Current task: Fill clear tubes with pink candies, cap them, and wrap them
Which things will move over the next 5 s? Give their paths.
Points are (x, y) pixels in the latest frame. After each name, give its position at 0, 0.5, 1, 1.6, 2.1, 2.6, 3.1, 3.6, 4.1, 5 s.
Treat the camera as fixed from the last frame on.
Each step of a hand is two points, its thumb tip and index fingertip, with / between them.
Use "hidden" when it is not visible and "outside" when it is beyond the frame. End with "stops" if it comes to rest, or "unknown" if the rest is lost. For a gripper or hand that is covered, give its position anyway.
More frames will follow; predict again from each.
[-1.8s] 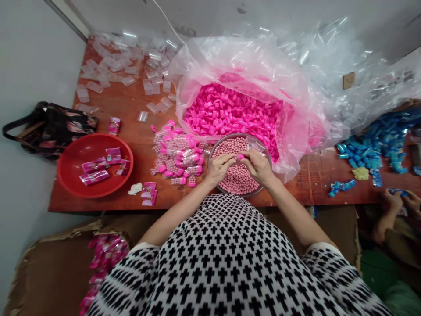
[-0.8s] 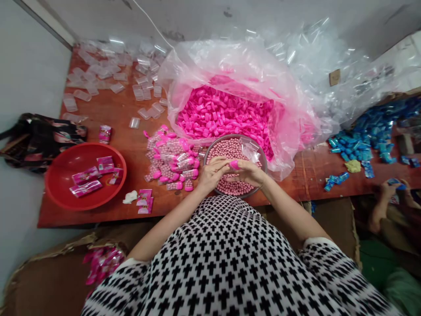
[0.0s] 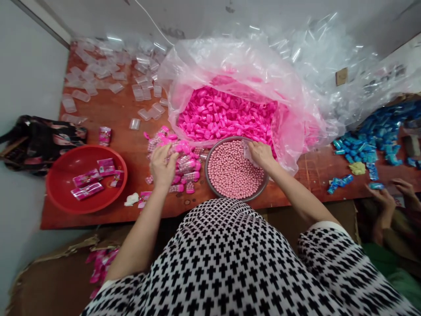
clear candy tube: (248, 153) (251, 155) (255, 161) (233, 169) (230, 170) (234, 167) (231, 170) (223, 166) (222, 157) (225, 169)
pink cap: hidden hidden hidden hidden hidden hidden hidden hidden (248, 125) (233, 167)
left hand: (179, 153)/(177, 145) (233, 168)/(235, 163) (231, 172)/(233, 166) (213, 169)/(214, 163) (230, 169)/(233, 164) (220, 169)/(221, 162) (229, 170)/(232, 164) (227, 167)/(229, 163) (226, 158)/(227, 153) (232, 169)/(235, 164)
right hand: (252, 147)/(249, 146) (255, 155)/(252, 154) (258, 163)/(257, 158) (235, 169)/(234, 170) (231, 174)/(232, 168) (233, 169)/(231, 167) (232, 173)/(231, 167) (252, 139)/(249, 138) (243, 130)/(241, 126) (234, 172)/(233, 168)

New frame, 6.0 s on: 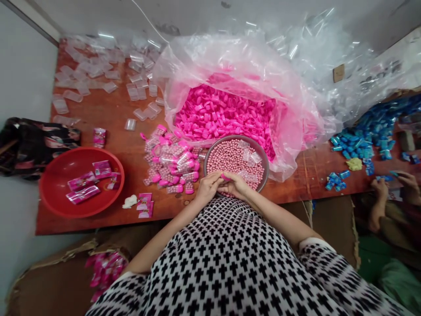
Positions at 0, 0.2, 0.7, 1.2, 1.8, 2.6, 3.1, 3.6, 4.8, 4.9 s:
clear candy tube: (218, 180) (195, 161) hidden hidden hidden hidden hidden hidden hidden hidden
pink cap: (224, 177) (204, 157) hidden hidden hidden hidden hidden hidden hidden hidden
clear candy tube: hidden hidden (245, 156) (245, 157) (229, 162) (231, 167) (222, 160) (222, 155) (228, 160) (226, 161)
pink cap: hidden hidden hidden hidden hidden hidden hidden (255, 105) (241, 156) (244, 152)
left hand: (223, 179)/(227, 175) (200, 163)/(202, 156) (221, 167)/(222, 158) (224, 167)/(225, 161) (228, 164)/(229, 158) (227, 168)/(230, 163) (224, 159)/(225, 156) (225, 153)/(225, 152) (230, 161)/(230, 156) (229, 162)/(230, 155)
right hand: (223, 173)/(216, 176) (232, 154)/(233, 152) (239, 150)/(239, 150) (242, 154)/(240, 154) (231, 165)/(230, 159) (236, 172)/(235, 170) (263, 105)/(262, 107) (255, 106)/(254, 105) (241, 161)/(239, 151) (243, 160)/(240, 150)

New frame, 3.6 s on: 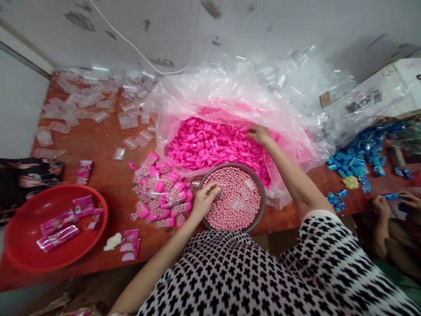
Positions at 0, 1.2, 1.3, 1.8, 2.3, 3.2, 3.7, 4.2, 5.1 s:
clear candy tube: (216, 189) (222, 204) (221, 203) (222, 211) (211, 206) (176, 201) hidden hidden hidden
pink cap: (249, 133) (236, 197) (240, 194) (230, 209) (220, 203) (186, 194) hidden hidden hidden
clear candy tube: hidden hidden hidden hidden hidden (240, 202) (241, 196) (223, 191) (228, 202)
left hand: (220, 189)/(220, 184) (225, 208)/(225, 197) (224, 207)/(225, 194) (227, 213)/(230, 204) (217, 208)/(218, 196) (184, 205)/(183, 193) (227, 207)/(228, 201) (213, 202)/(214, 194) (224, 205)/(224, 196)
right hand: (249, 134)/(248, 131) (237, 204)/(234, 191) (239, 204)/(235, 191) (232, 215)/(230, 210) (239, 212)/(234, 200) (234, 200)/(233, 195) (244, 193)/(243, 187) (223, 193)/(220, 190) (233, 208)/(232, 204)

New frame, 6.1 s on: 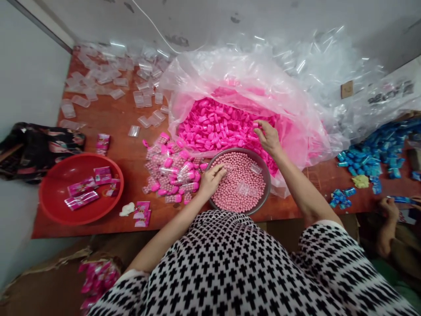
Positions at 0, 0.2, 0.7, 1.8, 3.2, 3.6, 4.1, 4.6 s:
clear candy tube: (222, 170) (230, 167) (228, 183) (226, 191) hidden hidden hidden hidden
pink cap: (257, 126) (239, 162) (237, 181) (233, 190) hidden hidden hidden hidden
clear candy tube: hidden hidden hidden hidden (230, 174) (223, 175) (220, 166) (227, 172)
pink cap: hidden hidden hidden hidden hidden hidden (247, 114) (237, 172)
left hand: (226, 170)/(227, 165) (230, 171)/(233, 166) (231, 184)/(235, 179) (229, 190)/(233, 185) (228, 178)/(230, 171) (226, 177)/(228, 172) (222, 167)/(224, 161) (230, 175)/(233, 168)
right hand: (253, 131)/(249, 126) (241, 165)/(236, 160) (237, 185)/(234, 182) (232, 185)/(228, 188) (232, 179)/(231, 174) (250, 129)/(247, 129) (244, 113)/(247, 115) (243, 178)/(232, 170)

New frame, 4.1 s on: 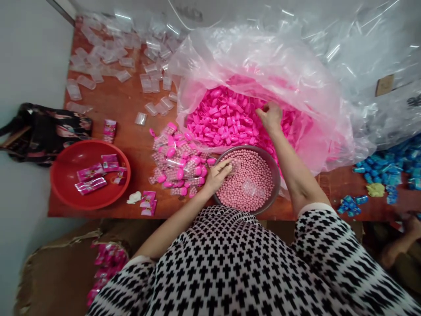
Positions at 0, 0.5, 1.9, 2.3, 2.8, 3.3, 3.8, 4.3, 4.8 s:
clear candy tube: (229, 165) (236, 173) (238, 186) (239, 191) (230, 183) (239, 191) (233, 190) stops
pink cap: (263, 108) (247, 173) (246, 185) (247, 191) (240, 182) (248, 193) (241, 188) stops
left hand: (231, 167)/(234, 159) (240, 176)/(243, 169) (246, 191)/(247, 190) (245, 196)/(249, 191) (238, 184)/(239, 174) (242, 192)/(245, 185) (235, 188)/(237, 182) stops
right hand: (259, 108)/(262, 110) (254, 181)/(243, 171) (249, 190)/(244, 182) (247, 197)/(241, 187) (250, 197)/(247, 172) (252, 196)/(244, 191) (241, 185)/(234, 187) (244, 185)/(238, 186) (244, 187)/(234, 183)

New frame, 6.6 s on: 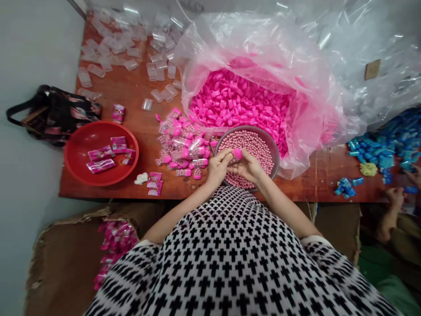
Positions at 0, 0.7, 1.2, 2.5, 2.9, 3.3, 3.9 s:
clear candy tube: hidden (252, 167) (248, 152) (242, 156) (232, 149) (232, 143) (236, 148)
left hand: (234, 154)/(235, 150) (244, 164)/(247, 159) (248, 159)/(247, 154) (240, 157)/(242, 152) (234, 149)/(235, 146) (233, 143)/(234, 140) (239, 147)/(239, 144)
right hand: (240, 148)/(232, 155) (260, 174)/(260, 167) (253, 150)/(250, 147) (246, 160)/(241, 155) (281, 109)/(277, 109) (287, 96)/(284, 95) (275, 108)/(274, 110)

